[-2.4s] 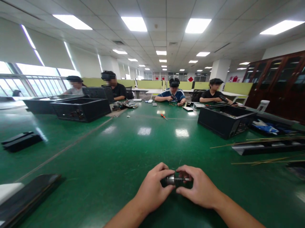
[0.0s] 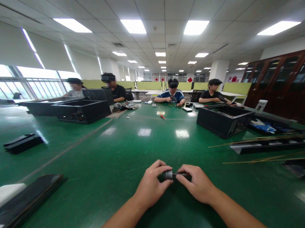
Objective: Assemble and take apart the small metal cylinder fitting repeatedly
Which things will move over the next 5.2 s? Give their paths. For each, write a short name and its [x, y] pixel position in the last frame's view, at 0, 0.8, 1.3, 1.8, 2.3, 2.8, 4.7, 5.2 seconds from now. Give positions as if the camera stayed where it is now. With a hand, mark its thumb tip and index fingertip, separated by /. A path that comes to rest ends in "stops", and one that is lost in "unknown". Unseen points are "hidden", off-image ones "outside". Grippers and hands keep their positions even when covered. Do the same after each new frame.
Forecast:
metal cylinder fitting with shaft: [168, 175] [167, 173] [166, 172] [151, 160] [90, 186] [58, 216] [92, 180] [165, 170]
small dark coil spring: [183, 174] [185, 172] [187, 171] [189, 172] [187, 173] [172, 197] [92, 172] [169, 169]
left hand: [170, 180]/[173, 171] [168, 179]/[172, 169] [167, 178]/[171, 169] [155, 161]/[153, 155] [91, 190]/[90, 182] [135, 210]/[134, 186] [99, 182]/[97, 176] [167, 177]/[169, 170]
right hand: [178, 176]/[178, 178] [183, 177]/[181, 175] [183, 173]/[183, 175] [184, 175]/[185, 177] [181, 176]/[181, 177] [172, 199]/[170, 200] [178, 181]/[172, 170] [178, 184]/[174, 163]

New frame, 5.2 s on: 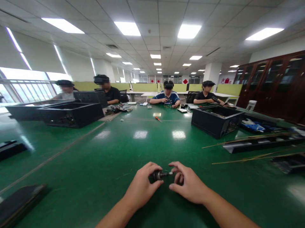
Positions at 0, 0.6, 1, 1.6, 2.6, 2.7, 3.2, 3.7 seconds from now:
metal cylinder fitting with shaft: [157, 175] [159, 184] [159, 184] [158, 184] [156, 181] [156, 181] [156, 180] [154, 176]
small dark coil spring: [163, 174] [171, 183] [173, 183] [172, 184] [174, 181] [174, 181] [175, 180] [178, 176]
left hand: [161, 182]/[163, 175] [164, 192]/[167, 182] [164, 190]/[167, 182] [163, 190]/[166, 181] [160, 186]/[164, 178] [160, 186]/[164, 178] [160, 186]/[163, 177] [157, 181]/[159, 172]
right hand: [172, 189]/[169, 167] [171, 189]/[168, 182] [170, 188]/[170, 188] [172, 187]/[171, 186] [173, 185]/[173, 185] [173, 185]/[173, 185] [176, 182]/[175, 182] [177, 180]/[176, 178]

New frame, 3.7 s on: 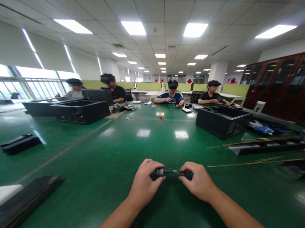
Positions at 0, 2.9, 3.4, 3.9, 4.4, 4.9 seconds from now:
metal cylinder fitting with shaft: [161, 172] hidden hidden [101, 178] [161, 174] [166, 179]
small dark coil spring: [182, 174] hidden hidden [98, 174] [167, 172] [176, 179]
right hand: [181, 177]/[180, 175] [177, 195]/[169, 186] [176, 197]/[168, 186] [176, 196]/[167, 180] [177, 182]/[176, 165] [176, 186]/[174, 179]

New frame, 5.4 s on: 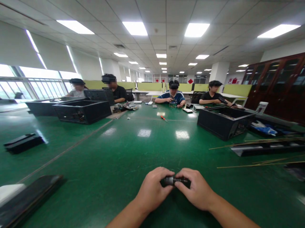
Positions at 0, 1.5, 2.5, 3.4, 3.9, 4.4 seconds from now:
metal cylinder fitting with shaft: [170, 181] [166, 179] [163, 176] [119, 172] [91, 191] outside
small dark coil spring: [180, 181] [180, 180] [183, 178] [183, 176] [184, 174] [176, 178]
left hand: [171, 187]/[175, 179] [168, 184]/[171, 175] [165, 181]/[168, 172] [122, 176]/[121, 167] unknown
right hand: [177, 183]/[177, 184] [179, 183]/[178, 183] [182, 181]/[181, 180] [182, 180]/[181, 177] [182, 178]/[181, 176] [177, 178]/[172, 179]

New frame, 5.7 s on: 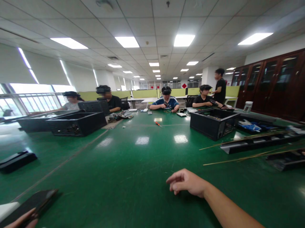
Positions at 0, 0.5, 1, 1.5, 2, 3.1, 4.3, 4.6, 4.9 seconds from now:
metal cylinder fitting with shaft: hidden hidden hidden [158, 171] [161, 177] stops
small dark coil spring: hidden hidden hidden [162, 168] [172, 178] [175, 179] stops
right hand: [172, 190]/[167, 184] [173, 191]/[167, 184] [172, 190]/[168, 186] [175, 180]/[171, 168] [173, 185]/[170, 174] [173, 183]/[173, 182] stops

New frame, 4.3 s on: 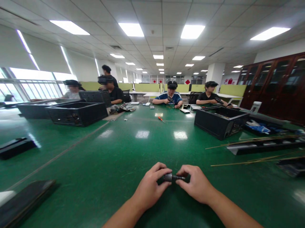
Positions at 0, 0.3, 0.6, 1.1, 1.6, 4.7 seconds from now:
metal cylinder fitting with shaft: [168, 177] [167, 177] [167, 177] [166, 176] [166, 174] [40, 222]
right hand: [179, 181]/[178, 179] [179, 180]/[179, 179] [179, 180]/[179, 180] [181, 181]/[181, 179] [182, 179]/[182, 178] [178, 193]/[169, 182]

